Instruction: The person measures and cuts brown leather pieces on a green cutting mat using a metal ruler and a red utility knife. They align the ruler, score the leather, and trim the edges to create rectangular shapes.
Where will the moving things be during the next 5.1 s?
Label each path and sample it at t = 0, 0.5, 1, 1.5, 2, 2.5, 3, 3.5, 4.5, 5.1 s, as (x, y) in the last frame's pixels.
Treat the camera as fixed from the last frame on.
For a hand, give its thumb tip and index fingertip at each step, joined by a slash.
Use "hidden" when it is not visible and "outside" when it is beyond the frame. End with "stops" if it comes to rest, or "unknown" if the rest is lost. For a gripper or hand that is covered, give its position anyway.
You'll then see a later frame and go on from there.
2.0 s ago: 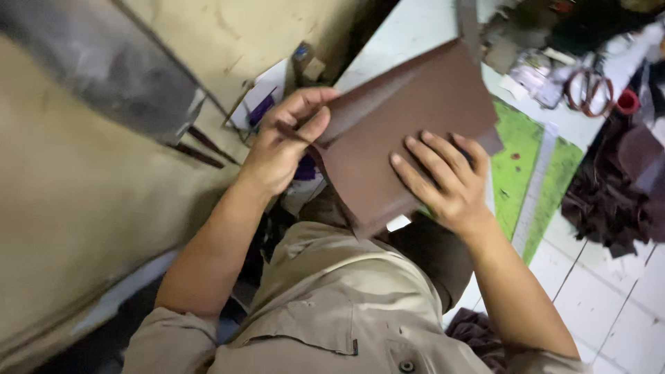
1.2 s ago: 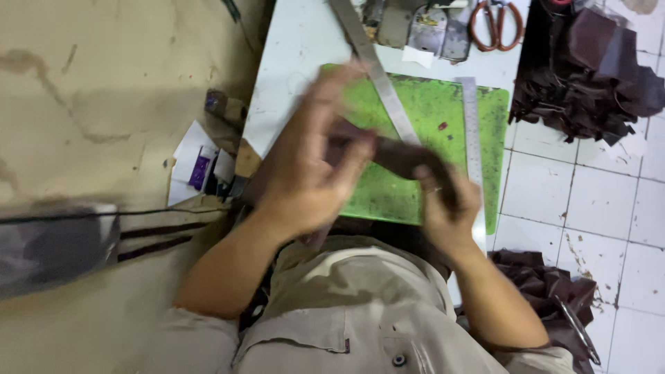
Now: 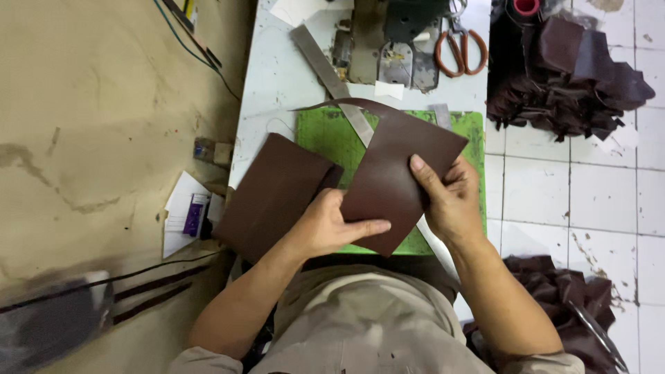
rectangular brown leather piece: (397, 181) (401, 194) (389, 183) (395, 191) (392, 192) (398, 191) (410, 200) (414, 214) (377, 197) (386, 195)
left hand: (391, 230)/(383, 209) (379, 237)/(367, 229) (378, 169)/(377, 185) (371, 179)/(352, 204) (369, 182)/(348, 204) (377, 186)/(352, 205) (411, 220)/(400, 218) (398, 235)/(397, 228) (333, 192)/(332, 189) (331, 195)/(331, 193)
right hand: (414, 154)/(419, 152) (416, 152)/(420, 160) (389, 182)/(393, 185) (412, 185)/(408, 187) (411, 188)/(406, 193) (411, 185)/(411, 194) (412, 178)/(417, 178) (426, 170)/(432, 174) (444, 182)/(449, 191) (453, 180)/(458, 189)

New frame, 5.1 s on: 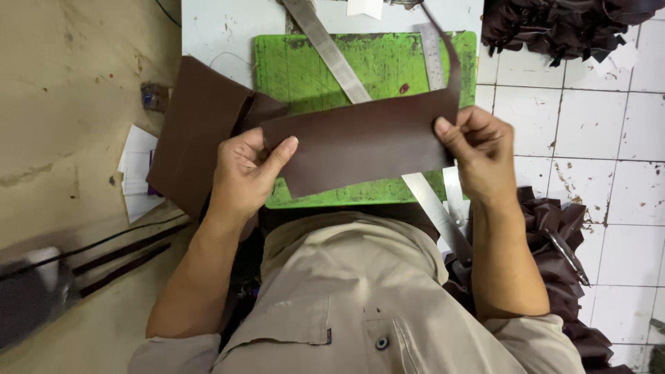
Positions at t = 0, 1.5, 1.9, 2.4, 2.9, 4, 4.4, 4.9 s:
rectangular brown leather piece: (362, 142) (321, 80) (295, 39) (264, 4) (271, 20) (269, 33) stops
orange-handled scissors: outside outside outside (434, 141) (395, 197) (391, 198) (392, 196) (395, 193)
left hand: (297, 147)/(298, 144) (304, 92)/(297, 75) (256, 42)/(253, 48) outside (207, 35)/(191, 5) (201, 43)/(186, 15) (204, 44)/(188, 20) (207, 44)/(191, 21)
right hand: (439, 119)/(444, 129) outside outside (459, 143)/(429, 161) (400, 212)/(384, 191) stops

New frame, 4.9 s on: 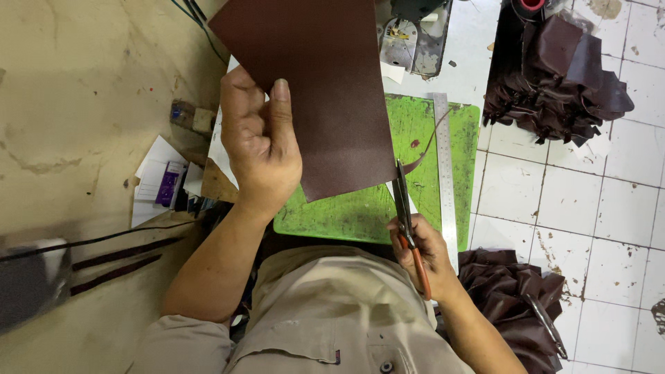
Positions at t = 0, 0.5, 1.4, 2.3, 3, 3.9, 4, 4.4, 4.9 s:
rectangular brown leather piece: (324, 86) (325, 87) (302, 133) (316, 188) stops
orange-handled scissors: (409, 234) (409, 229) (519, 92) (419, 67) stops
small white paper template: (393, 73) (393, 73) (393, 73) (385, 69) (350, 215) (354, 219) (354, 218) (359, 199) (358, 190)
left hand: (278, 87)/(270, 68) (279, 85)/(271, 68) (281, 153)/(272, 149) (284, 210)/(275, 195) (336, 230)/(341, 198) (339, 227)/(343, 206) (339, 227)/(342, 207) (339, 227)/(344, 193) (336, 229)/(341, 197)
right hand: (403, 252)/(388, 230) (401, 248)/(388, 229) (489, 109)/(512, 102) (397, 80)/(402, 68) (361, 220)/(361, 216) (365, 220)/(368, 213) (365, 220)/(368, 213) (372, 200)/(370, 194) (371, 189)/(372, 183)

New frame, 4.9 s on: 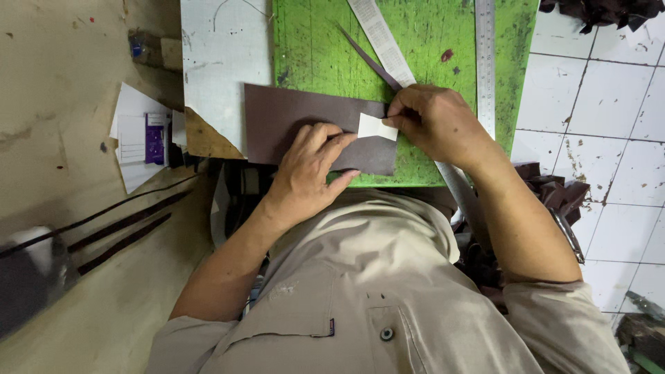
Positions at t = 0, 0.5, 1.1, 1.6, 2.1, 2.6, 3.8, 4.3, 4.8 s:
rectangular brown leather piece: (320, 129) (320, 129) (320, 129) (315, 137) (349, 111) (334, 98) (295, 59) (291, 64) (294, 86)
small white paper template: (377, 128) (380, 103) outside stops
thin brown leather strip: (372, 62) (367, 58) (400, 24) stops
left hand: (353, 177)/(356, 138) (352, 176)/(354, 142) (348, 170)/(339, 137) (279, 134)/(268, 122) (338, 137)/(334, 134) (319, 117)/(323, 123) (336, 75)/(308, 54) (325, 83)/(295, 61) (295, 81)/(254, 56)
right hand: (391, 123)/(393, 114) (395, 105)/(391, 75) outside (319, 116)/(335, 111) (365, 110)/(364, 118) (359, 122)/(368, 129) (368, 160)/(369, 166) (372, 155)/(373, 163) (378, 146)/(382, 158)

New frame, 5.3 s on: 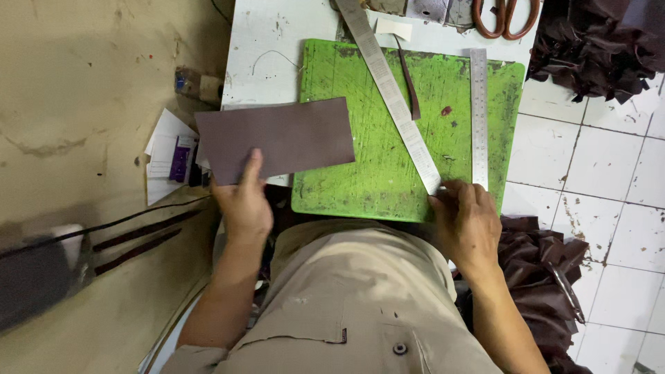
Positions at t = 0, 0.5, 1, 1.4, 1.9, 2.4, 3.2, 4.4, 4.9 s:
rectangular brown leather piece: (277, 140) (291, 139) (323, 131) (336, 134) stops
long steel ruler: (406, 127) (398, 130) (393, 103) (358, 123) (355, 114) stops
short steel ruler: (479, 145) (479, 145) (479, 145) (479, 145) (481, 142) (509, 138) (484, 124) (487, 125) (482, 103)
left hand: (260, 148)/(238, 144) (261, 152)/(243, 140) (305, 150)/(284, 129) (351, 151)/(335, 111) (369, 177)/(370, 103) (369, 186)/(369, 98) (372, 181)/(363, 91) (371, 185)/(355, 87) (372, 183)/(354, 87)
right hand: (431, 201)/(448, 186) (432, 200)/(444, 189) (401, 198)/(422, 157) (354, 162)/(369, 129) (472, 153)/(504, 138) (514, 133)/(514, 142) (450, 128)/(464, 129) (448, 128)/(466, 129) (456, 104)/(464, 111)

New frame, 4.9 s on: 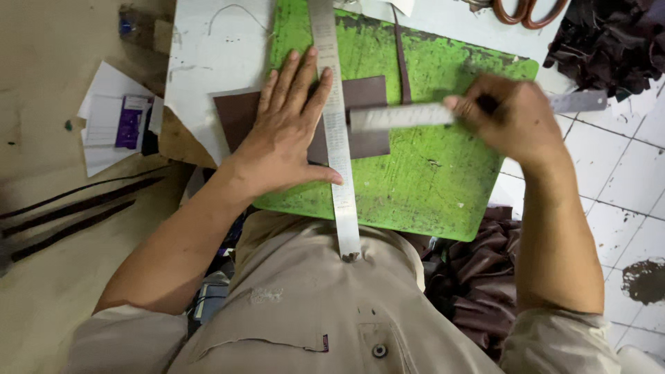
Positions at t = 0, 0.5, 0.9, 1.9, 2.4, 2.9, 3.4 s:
short steel ruler: (478, 110) (478, 82) (481, 80) (475, 141) (476, 142) (478, 142) (465, 128)
right hand: (448, 107)/(457, 115) (438, 77)/(460, 81) (436, 76)/(456, 81) (443, 136)/(460, 144) (433, 137)/(454, 140) (432, 136)/(453, 139) (456, 120)/(461, 131)

